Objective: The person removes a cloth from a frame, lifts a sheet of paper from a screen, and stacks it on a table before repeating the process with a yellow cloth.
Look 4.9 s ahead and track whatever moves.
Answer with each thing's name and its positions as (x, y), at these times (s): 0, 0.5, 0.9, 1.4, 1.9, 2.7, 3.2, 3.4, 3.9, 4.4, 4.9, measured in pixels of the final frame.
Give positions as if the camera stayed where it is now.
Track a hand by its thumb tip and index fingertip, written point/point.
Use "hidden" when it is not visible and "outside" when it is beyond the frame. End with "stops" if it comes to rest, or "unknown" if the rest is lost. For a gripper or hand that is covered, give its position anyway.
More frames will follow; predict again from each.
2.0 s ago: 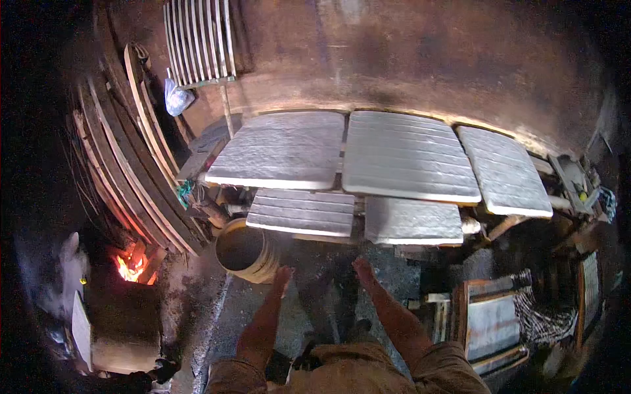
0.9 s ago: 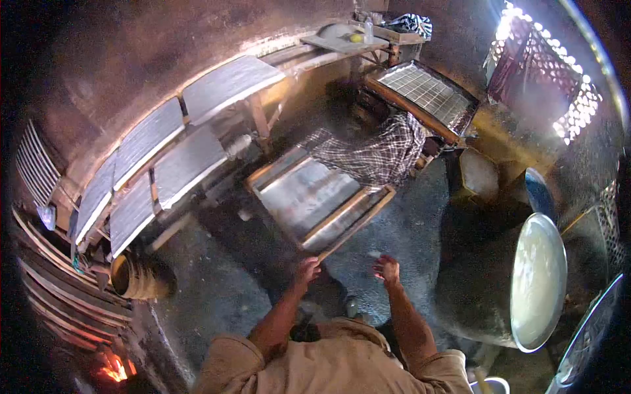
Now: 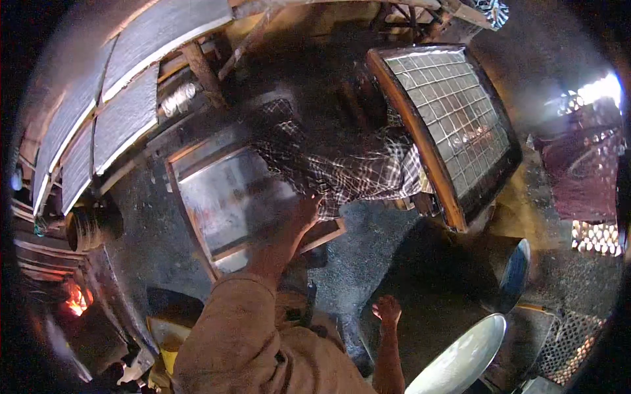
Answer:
dark plaid cloth: (340, 172) (347, 188) (273, 204) (280, 178) (279, 176) (302, 169) (425, 232) (510, 249) (561, 163) (448, 147) (478, 124)
left hand: (319, 204)/(320, 196) (319, 243)/(312, 235) (254, 273)/(245, 266) (270, 239)/(264, 234) (264, 233)/(266, 244) (328, 232)/(328, 229) (486, 374)/(478, 371) (451, 348)/(453, 327) (393, 334)/(398, 304) (224, 271)/(224, 267) (220, 273)/(217, 274)
right hand: (383, 298)/(384, 295) (388, 266)/(384, 262) (355, 250)/(340, 243) (294, 214)/(296, 220) (298, 209)/(298, 211) (327, 229)/(323, 222) (413, 176)/(405, 162) unknown

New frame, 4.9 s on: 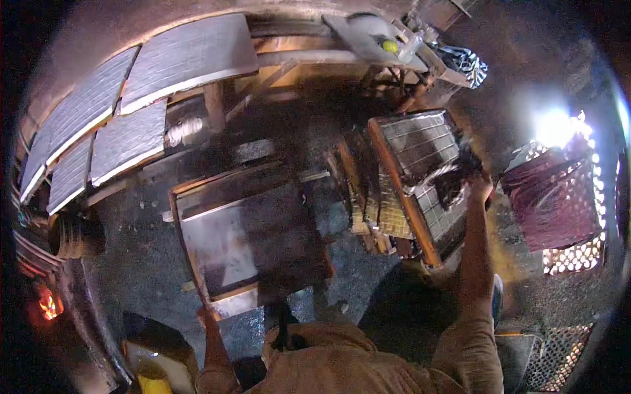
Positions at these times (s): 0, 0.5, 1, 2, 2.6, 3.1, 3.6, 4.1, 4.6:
dark plaid cloth: (452, 180) (433, 187) (433, 187) hidden hidden hidden hidden hidden hidden
metal press lid with wooden battens: (250, 241) (249, 240) (250, 241) (454, 178) (442, 178) stops
white straining cloth: hidden hidden hidden (244, 231) (244, 231) (244, 231) (233, 223) (208, 168) (251, 279)
left hand: (212, 305)/(209, 306) (210, 301)/(210, 305) (205, 302)/(208, 304) (380, 207)/(368, 202) (295, 244)/(293, 239) (220, 255)/(207, 251) (215, 222)/(206, 220) (196, 193)/(192, 186) (241, 280)/(243, 273)
right hand: (472, 169)/(470, 166) (323, 258)/(330, 254) (323, 254)/(326, 257) (510, 254)/(509, 241) (417, 269)/(409, 267) (283, 214)/(284, 212) (249, 206)/(258, 194) (260, 158)/(262, 154) (270, 275)/(264, 267)

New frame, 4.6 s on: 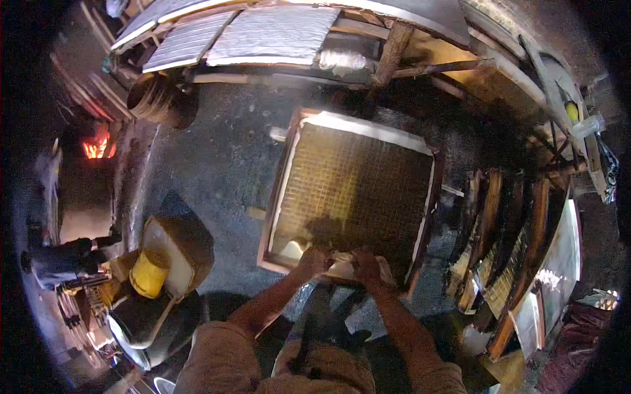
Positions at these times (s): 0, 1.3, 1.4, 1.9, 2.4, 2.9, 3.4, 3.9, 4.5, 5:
yellow woven bamboo mat: (353, 195) (358, 199) (367, 193) (596, 259) (557, 267) stops
white straining cloth: (340, 264) (336, 285) (336, 285) (336, 285) (336, 285) (375, 229) (317, 206) (252, 197) (264, 184) (300, 201)
left hand: (320, 248)/(327, 242) (310, 222)/(313, 211) (329, 196)/(337, 183) unknown
right hand: (352, 261)/(352, 249) (383, 286)/(371, 281) (416, 264)/(403, 256) unknown

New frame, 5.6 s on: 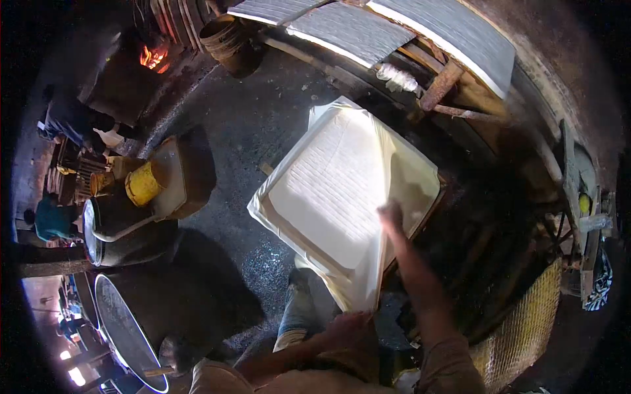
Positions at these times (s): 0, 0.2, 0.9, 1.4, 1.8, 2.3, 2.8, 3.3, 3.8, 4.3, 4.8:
white straining cloth: (345, 197) (349, 200) (351, 195) (354, 198) (349, 208) (337, 217) (359, 193) stops
left hand: (364, 324)/(369, 307) (362, 324)/(359, 309) (337, 298)/(341, 299) (272, 223)/(282, 224) (267, 230)/(277, 230) (225, 242)/(229, 240) (301, 120)/(300, 119) (401, 132)/(397, 129) (376, 119)/(372, 118) (350, 102)/(348, 101) (335, 94)/(335, 98)
right hand: (380, 205)/(388, 201) (433, 177)/(432, 179) (433, 267)/(430, 264) (356, 280)/(354, 273) (352, 294)/(346, 284) (345, 334)/(343, 329) (441, 231)/(440, 232) (411, 145)/(414, 149) (423, 155)/(425, 158) (439, 171)/(442, 174) (459, 183)/(459, 184)

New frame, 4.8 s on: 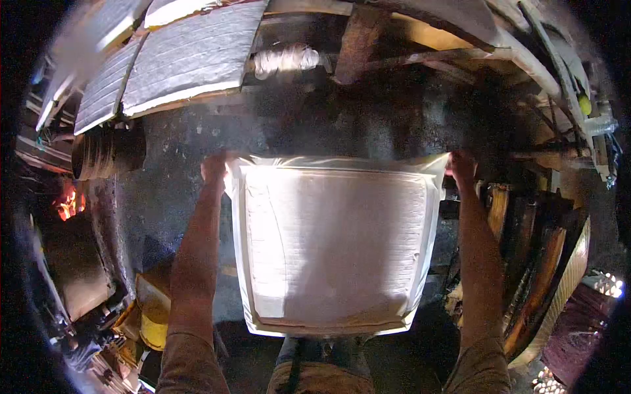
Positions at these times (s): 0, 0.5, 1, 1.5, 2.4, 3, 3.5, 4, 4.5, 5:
left hand: (225, 151)/(229, 153) (245, 286)/(243, 278) (244, 290)/(247, 290) stops
right hand: (444, 159)/(444, 160) (398, 212)/(416, 197) (301, 205)/(314, 188) (286, 315)/(276, 302) (326, 248)/(325, 232) (340, 253)/(342, 238) (312, 301)/(306, 287) (337, 192)/(356, 179) (275, 319)/(263, 310) (277, 310)/(262, 302)

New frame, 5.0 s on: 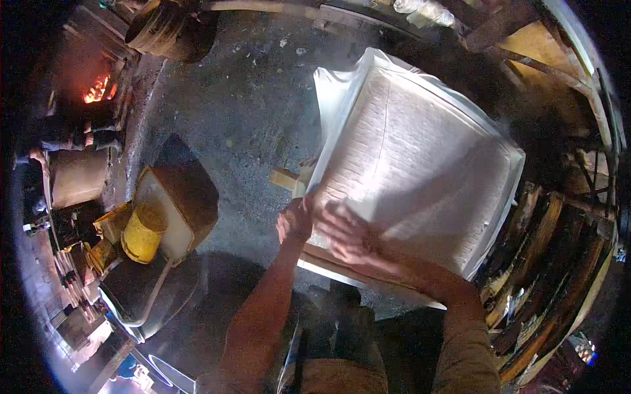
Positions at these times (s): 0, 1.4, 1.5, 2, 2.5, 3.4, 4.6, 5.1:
right hand: (334, 238)/(323, 220) (439, 136)/(444, 118) (470, 150)/(479, 137) (362, 116)/(372, 94) (439, 117)/(461, 116) (458, 236)/(475, 228) (479, 183)/(496, 176) (439, 232)/(447, 214)

